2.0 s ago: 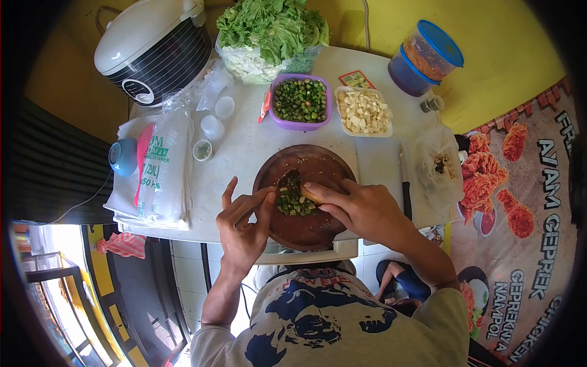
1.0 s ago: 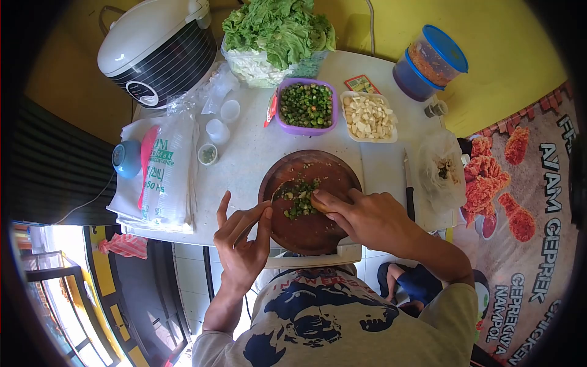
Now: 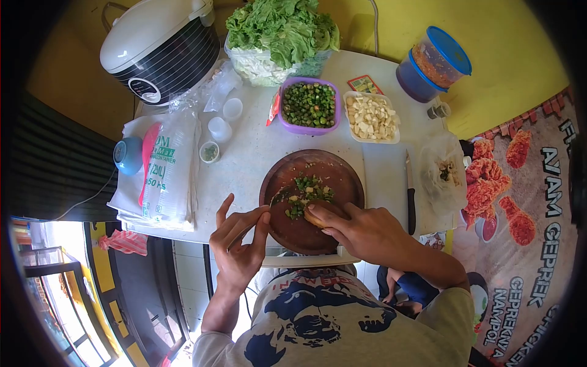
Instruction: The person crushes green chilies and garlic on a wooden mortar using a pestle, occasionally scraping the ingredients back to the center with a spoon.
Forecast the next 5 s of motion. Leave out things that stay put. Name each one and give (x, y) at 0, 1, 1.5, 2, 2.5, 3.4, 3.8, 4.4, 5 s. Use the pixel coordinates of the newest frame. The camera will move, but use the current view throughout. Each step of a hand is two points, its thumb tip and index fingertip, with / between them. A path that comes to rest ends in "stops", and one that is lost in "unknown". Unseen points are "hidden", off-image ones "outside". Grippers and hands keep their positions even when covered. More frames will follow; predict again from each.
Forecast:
wooden pestle: (323, 215) (306, 212) (303, 206) (299, 214) (296, 209) (341, 209) (349, 197) (329, 204) (326, 209)
metal spoon: (269, 206) (250, 209) (247, 217) (256, 221) (254, 215) (272, 195) (288, 184) (273, 201) (266, 214)
left hand: (266, 217)/(268, 211) (250, 207)/(251, 201) (245, 217)/(244, 211) (255, 224)/(255, 218) (252, 219)/(253, 210) (270, 206)/(270, 195) (285, 194)/(286, 184) (269, 212)/(270, 202) (260, 223)/(263, 218)
right hand: (330, 236)/(313, 207) (313, 231)/(297, 205) (318, 223)/(294, 202) (310, 231)/(287, 208) (306, 224)/(286, 203) (348, 225)/(337, 197) (356, 206)/(353, 175) (337, 220)/(322, 196) (335, 228)/(321, 204)

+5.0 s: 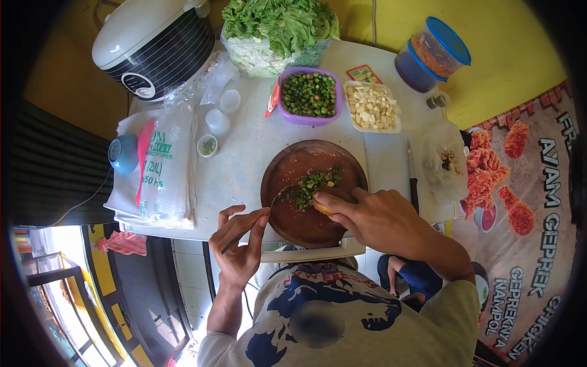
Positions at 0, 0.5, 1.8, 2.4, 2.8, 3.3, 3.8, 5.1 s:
wooden pestle: (330, 201) (317, 194) (324, 196) (333, 194) (320, 196) (321, 197) (316, 196) (320, 182)
metal spoon: (269, 208) (270, 214) (267, 191) (269, 201) (267, 202) (267, 207) (268, 183) (259, 193)
left hand: (263, 217)/(266, 212) (266, 223)/(268, 219) (265, 202)/(266, 196) (268, 212)/(269, 206) (263, 212)/(265, 205) (265, 216)/(266, 212) (263, 189)/(263, 183) (255, 205)/(256, 200)
right hand: (340, 220)/(325, 196) (329, 217)/(309, 194) (340, 223)/(308, 198) (342, 214)/(323, 192) (330, 218)/(310, 193) (327, 216)/(310, 194) (321, 200)/(304, 180) (332, 203)/(314, 183)

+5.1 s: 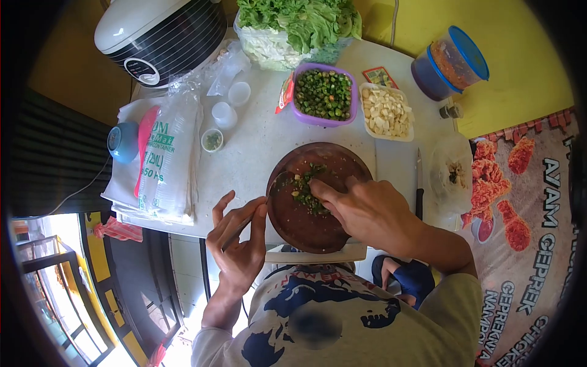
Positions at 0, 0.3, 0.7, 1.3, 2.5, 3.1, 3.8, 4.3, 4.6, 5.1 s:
wooden pestle: (329, 188) (333, 190) (349, 212) (330, 189) (316, 185) (329, 218) (307, 210) (367, 192) (352, 195) (345, 206)
metal spoon: (266, 196) (282, 179) (305, 196) (259, 204) (261, 202) (270, 214) (261, 204) (289, 197) (300, 206) (299, 212)
left hand: (262, 208)/(263, 204) (278, 188)/(278, 182) (303, 202)/(304, 197) (255, 208)/(257, 206) (257, 207)/(261, 206) (267, 219)/(269, 215) (257, 210)/(260, 206) (287, 205)/(287, 199) (295, 213)/(297, 208) (294, 221)/(295, 217)
right hand: (339, 210)/(322, 189) (343, 201)/(330, 176) (357, 227)/(348, 199) (334, 212)/(322, 186) (330, 203)/(303, 179) (340, 244)/(314, 221) (316, 234)/(293, 208) (376, 196)/(368, 175) (364, 195)/(350, 176) (356, 211)/(348, 189)

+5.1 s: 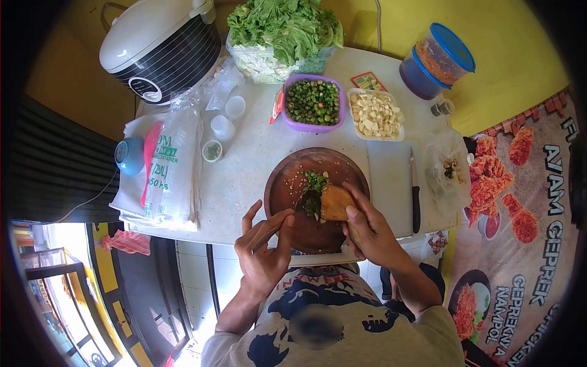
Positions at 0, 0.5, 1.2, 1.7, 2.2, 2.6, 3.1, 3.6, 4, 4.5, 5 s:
wooden pestle: (338, 206) (320, 220) (326, 215) (316, 203) (343, 183) (323, 195) (335, 196) (324, 208) (319, 202) (307, 216) (337, 200)
metal spoon: (293, 212) (292, 183) (278, 218) (266, 212) (286, 202) (279, 233) (289, 230) (258, 222) (261, 221) (260, 208) (273, 206)
left hand: (288, 220)/(289, 217) (291, 188)/(292, 180) (274, 228)/(277, 224) (263, 219)/(266, 214) (281, 210)/(284, 206) (277, 249)/(276, 245) (288, 242)/(289, 237) (253, 229)/(254, 229) (256, 225)/(258, 225) (258, 212)/(260, 210) (268, 214)/(270, 209)
right hand: (348, 210)/(341, 190) (329, 243)/(316, 212) (333, 235)/(331, 196) (324, 221)/(312, 194) (352, 180)/(341, 169) (332, 216)/(320, 185) (345, 203)/(334, 173) (331, 229)/(324, 195) (329, 221)/(316, 196) (318, 237)/(302, 205) (342, 210)/(336, 178)

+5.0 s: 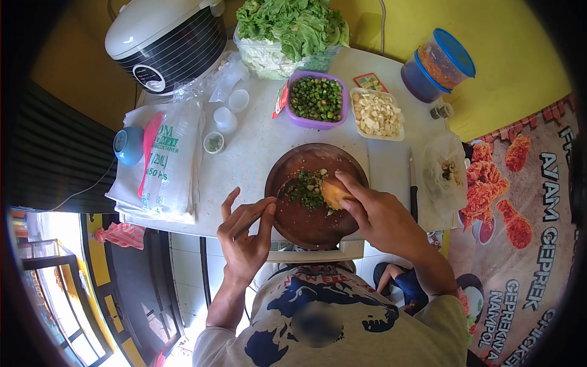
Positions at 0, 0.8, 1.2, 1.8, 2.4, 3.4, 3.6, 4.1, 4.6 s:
wooden pestle: (338, 195) (317, 196) (323, 200) (313, 206) (353, 192) (328, 191) (348, 205) (319, 203) (318, 199)
metal spoon: (274, 199) (259, 208) (265, 207) (260, 194) (269, 199) (286, 202) (287, 205) (277, 209) (275, 206)
left hand: (269, 207)/(272, 202) (252, 213)/(256, 211) (262, 215)/(265, 211) (256, 197)/(259, 195) (266, 204)/(268, 201) (284, 211)/(286, 207) (283, 213)/(285, 208) (273, 215)/(276, 212) (271, 213)/(274, 211)
right hand: (343, 205)/(338, 174) (321, 213)/(311, 185) (333, 214)/(324, 183) (316, 225)/(305, 199) (364, 195)/(350, 171) (337, 207)/(325, 178) (358, 219)/(350, 184) (328, 225)/(312, 194) (328, 216)/(317, 187)

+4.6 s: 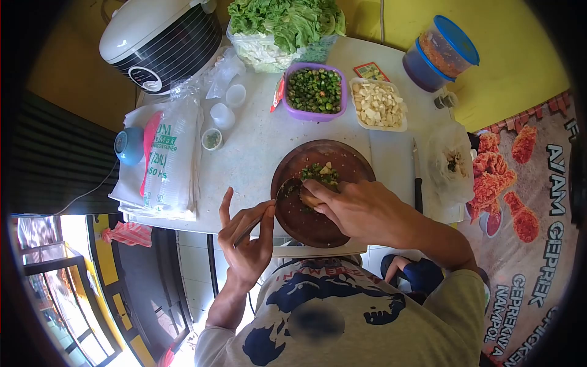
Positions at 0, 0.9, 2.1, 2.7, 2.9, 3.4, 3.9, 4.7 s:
wooden pestle: (317, 194) (318, 200) (333, 194) (363, 200) (346, 202) (334, 197) (340, 191) (337, 189)
metal spoon: (273, 202) (273, 198) (279, 198) (280, 197) (281, 198) (281, 199) (281, 189) (288, 195)
left hand: (269, 209)/(272, 207) (270, 205)/(273, 199) (275, 209)/(279, 203) (276, 207)/(279, 202) (278, 208)/(280, 203) (277, 210)/(280, 203) (277, 198)/(279, 193) (284, 204)/(287, 199)
right hand: (328, 210)/(316, 181) (327, 217)/(311, 186) (341, 213)/(334, 190) (371, 207)/(360, 183) (355, 206)/(347, 186) (336, 214)/(330, 187) (343, 190)/(331, 161) (341, 207)/(331, 174)

